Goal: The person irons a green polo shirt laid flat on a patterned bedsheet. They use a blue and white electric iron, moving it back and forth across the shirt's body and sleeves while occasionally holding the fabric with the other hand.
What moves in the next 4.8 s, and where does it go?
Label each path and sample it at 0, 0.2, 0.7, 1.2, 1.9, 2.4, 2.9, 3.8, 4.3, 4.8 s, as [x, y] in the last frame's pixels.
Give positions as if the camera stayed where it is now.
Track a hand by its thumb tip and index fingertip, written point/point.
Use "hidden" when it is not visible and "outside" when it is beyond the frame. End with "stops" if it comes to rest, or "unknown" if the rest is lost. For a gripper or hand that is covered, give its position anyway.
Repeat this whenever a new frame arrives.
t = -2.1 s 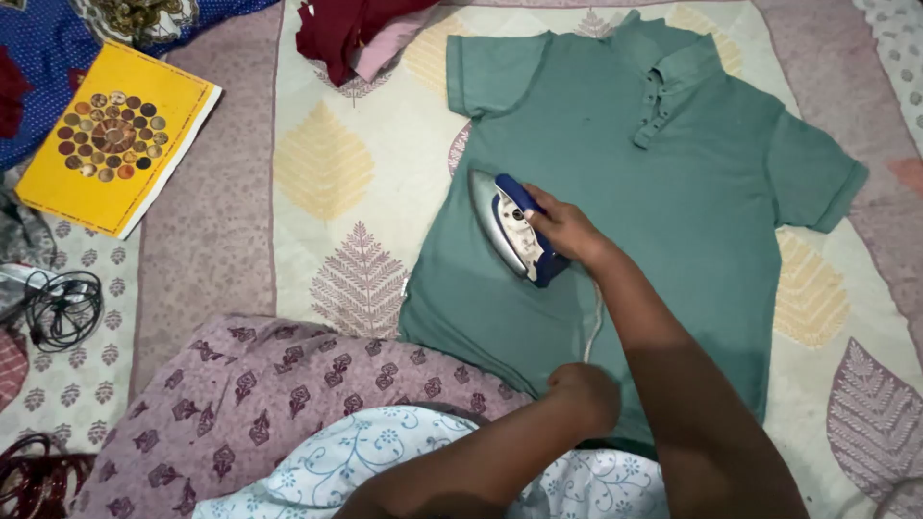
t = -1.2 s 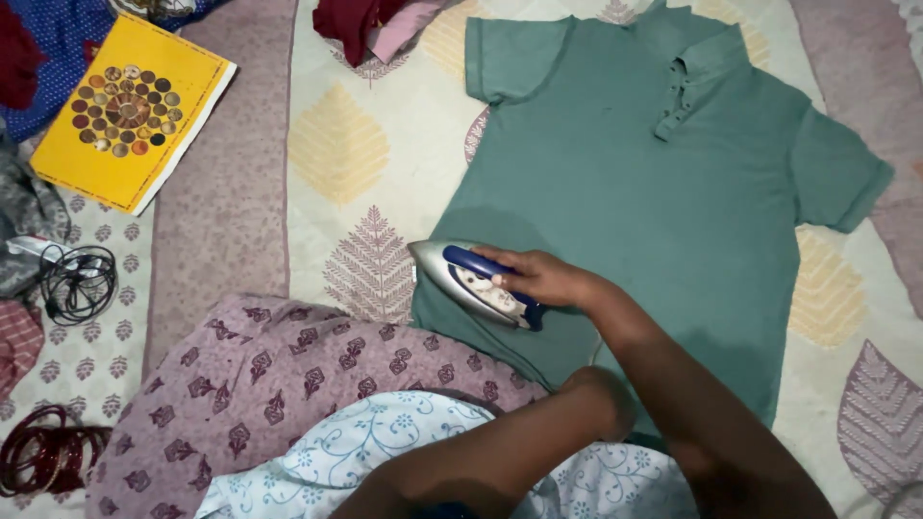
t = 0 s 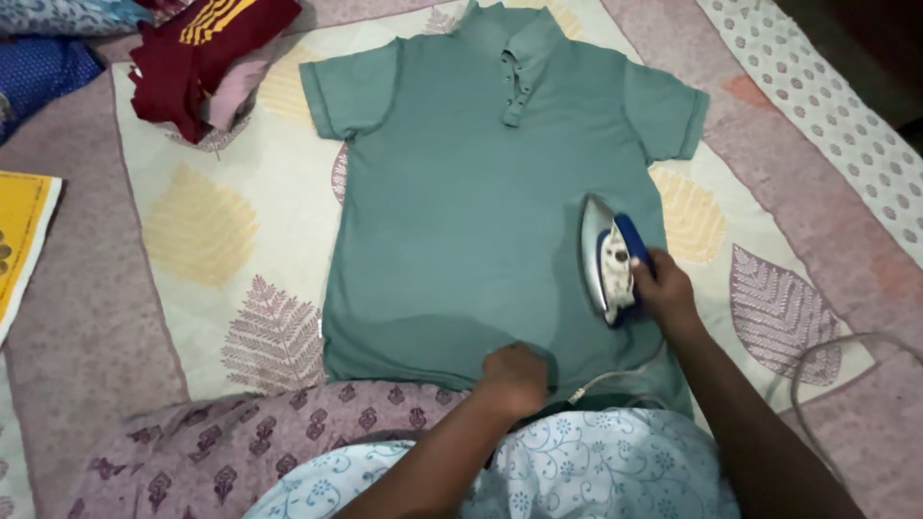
blue and white electric iron: [613, 261] [606, 209] [626, 249] [641, 248] [619, 282] [613, 221] [581, 156] [568, 143] [593, 233] [616, 163]
left hand: [537, 388]/[532, 376] [546, 393]/[533, 380] [533, 391]/[530, 382] [533, 398]/[530, 392] [533, 389]/[532, 388] [544, 393]/[539, 388] [550, 402]/[534, 402] [553, 409]/[540, 400] [550, 398]/[542, 395] [547, 404]/[546, 387]
right hand: [634, 262]/[641, 254] [622, 198]/[632, 196] [639, 240]/[651, 244] [656, 239]/[665, 240] [639, 287]/[650, 270] [622, 255]/[649, 215] [578, 176]/[612, 146] [568, 161]/[598, 132] [591, 266]/[629, 232] [614, 180]/[651, 152]

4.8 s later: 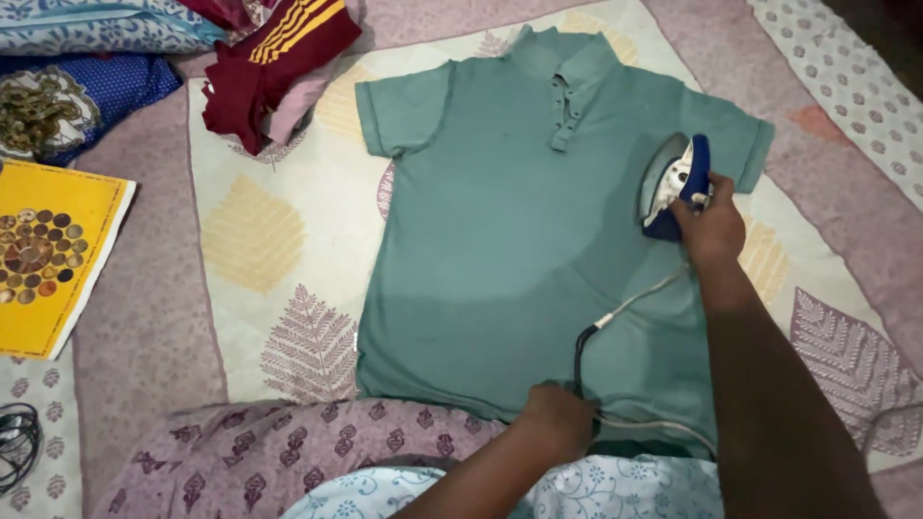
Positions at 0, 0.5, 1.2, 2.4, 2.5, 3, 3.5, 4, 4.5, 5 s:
blue and white electric iron: [674, 186] [636, 253] [529, 190] [509, 164] [505, 165] [484, 228] [455, 193] [582, 314] [639, 211] [662, 261]
left hand: [590, 434]/[589, 414] [581, 439]/[582, 427] [599, 429]/[592, 415] [591, 414]/[580, 391] [601, 412]/[586, 404] [601, 428]/[595, 428] [581, 409]/[573, 399] [572, 402]/[572, 393] [552, 409]/[547, 385] [552, 414]/[549, 403]
right hand: [671, 203]/[712, 176] [656, 292]/[677, 251] [550, 214]/[561, 173] [519, 183]/[537, 146] [514, 186]/[532, 148] [509, 254]/[517, 211] [471, 216]/[482, 175] [606, 360]/[624, 312] [639, 239]/[679, 200] [659, 289]/[702, 257]

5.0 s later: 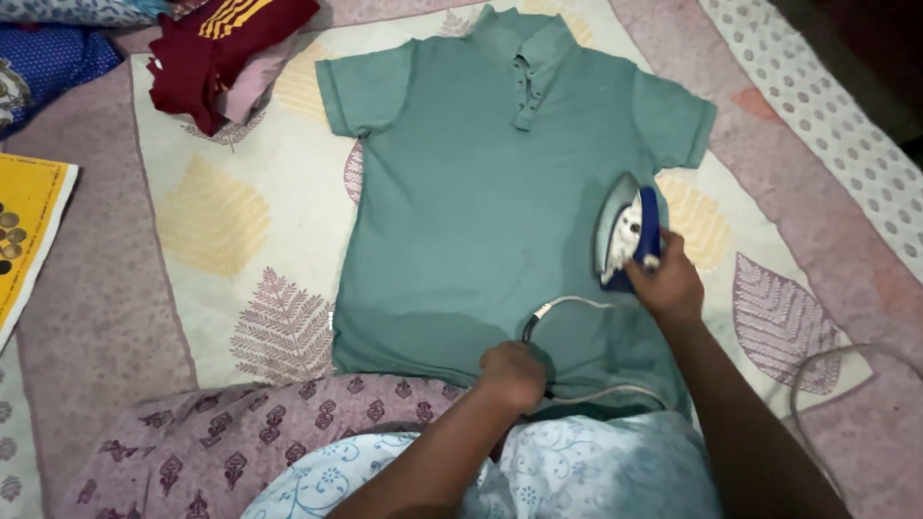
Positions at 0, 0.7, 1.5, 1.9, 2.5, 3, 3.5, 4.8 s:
blue and white electric iron: [626, 234] [647, 193] [505, 273] [384, 292] [507, 295] [520, 211] [581, 291] [645, 271]
left hand: [527, 386]/[524, 376] [535, 408]/[529, 401] [539, 405]/[540, 395] [538, 400]/[537, 388] [537, 377]/[534, 364] [495, 349]/[495, 308] [486, 352]/[479, 297] [487, 355]/[481, 302]
right hand: [624, 260]/[663, 228] [644, 211]/[684, 182] [542, 297]/[532, 249] [428, 301]/[398, 261] [541, 330]/[536, 278] [529, 235]/[548, 186] [583, 322]/[614, 275] [648, 299]/[683, 257]

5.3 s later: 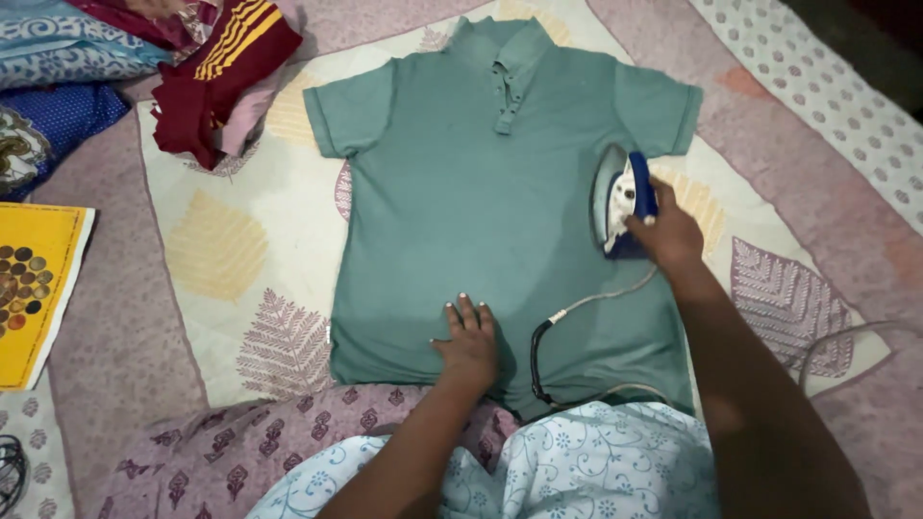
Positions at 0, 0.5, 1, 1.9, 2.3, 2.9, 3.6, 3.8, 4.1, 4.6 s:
blue and white electric iron: [622, 202] [592, 268] [548, 181] [584, 168] [603, 184] [613, 338] [463, 228] [456, 254] [432, 238] [396, 208]
left hand: [488, 354]/[479, 305] [487, 349]/[478, 304] [490, 346]/[481, 305] [497, 351]/[487, 310] [492, 347]/[483, 307] [492, 353]/[483, 310] [500, 354]/[493, 317] [504, 346]/[500, 323] [509, 352]/[500, 322] [511, 360]/[499, 328]
right hand: [626, 221]/[655, 179] [607, 296]/[622, 247] [551, 199]/[573, 156] [583, 178]/[616, 142] [603, 196]/[637, 159] [662, 365]/[636, 312] [488, 242]/[477, 193] [490, 266]/[469, 219] [459, 247]/[447, 199] [413, 215]/[402, 166]

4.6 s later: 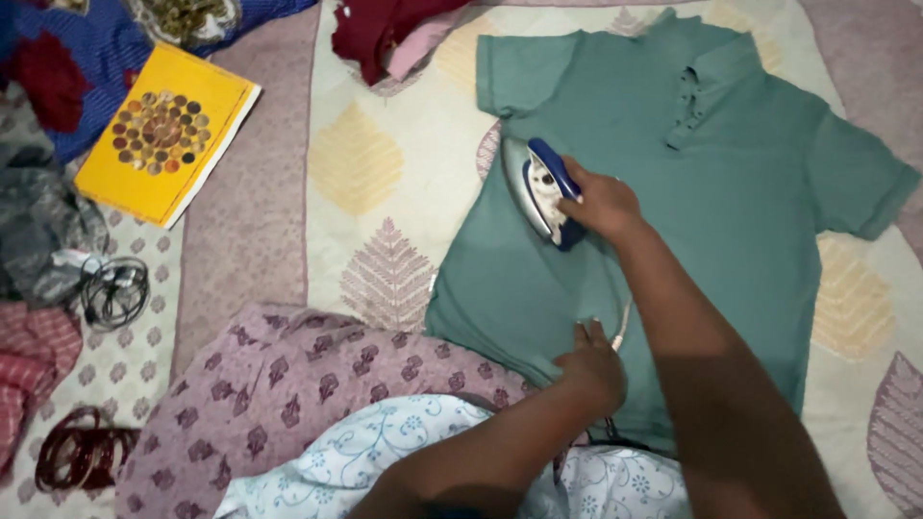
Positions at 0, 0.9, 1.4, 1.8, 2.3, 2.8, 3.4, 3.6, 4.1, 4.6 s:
blue and white electric iron: [544, 192] [483, 315] [513, 332] [504, 327] [672, 372] [732, 252] [659, 311] [642, 300] [642, 203] [680, 295]
left hand: [609, 380]/[601, 344] [625, 401]/[622, 386] [642, 440]/[632, 433] [622, 426]/[618, 422] [621, 397]/[616, 394] [609, 383]/[607, 360] [606, 390]/[601, 387] [607, 389]/[602, 388] [620, 394]/[610, 377] [615, 383]/[613, 377]
right hand: [561, 203]/[565, 151] [527, 332]/[494, 285] [566, 352]/[527, 306] [553, 349]/[515, 305] [711, 418]/[717, 358] [734, 276]/[772, 234] [680, 348]/[700, 293] [670, 334]/[688, 280] [649, 222]/[680, 176] [682, 319]/[728, 280]

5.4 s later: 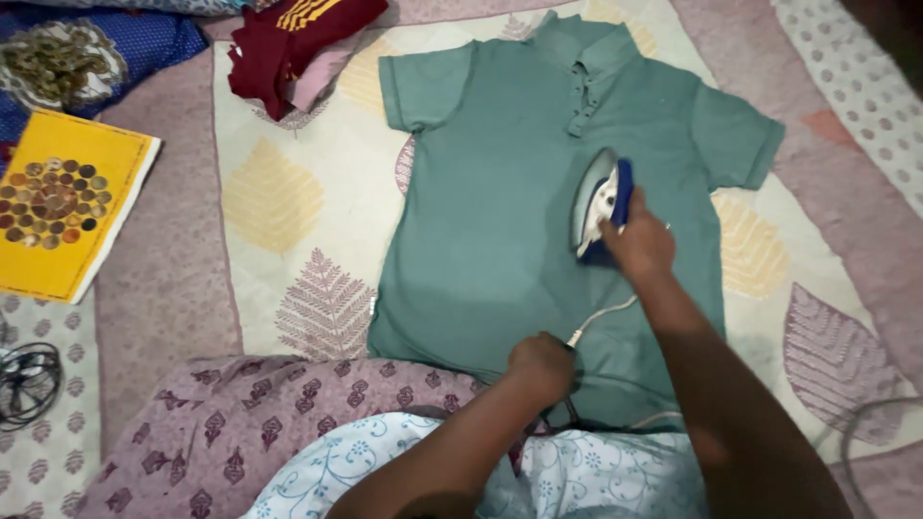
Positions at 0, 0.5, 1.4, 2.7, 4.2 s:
blue and white electric iron: [601, 208] [571, 248] [538, 277] [678, 260] [626, 238]
left hand: [569, 379]/[554, 364] [558, 377]/[556, 375] [565, 396]/[564, 391] [567, 431]/[563, 416] [570, 432]/[574, 420]
right hand: [602, 223]/[636, 187] [582, 267]/[605, 219] [562, 305]/[567, 250] [675, 280]/[717, 245] [640, 261]/[658, 211]

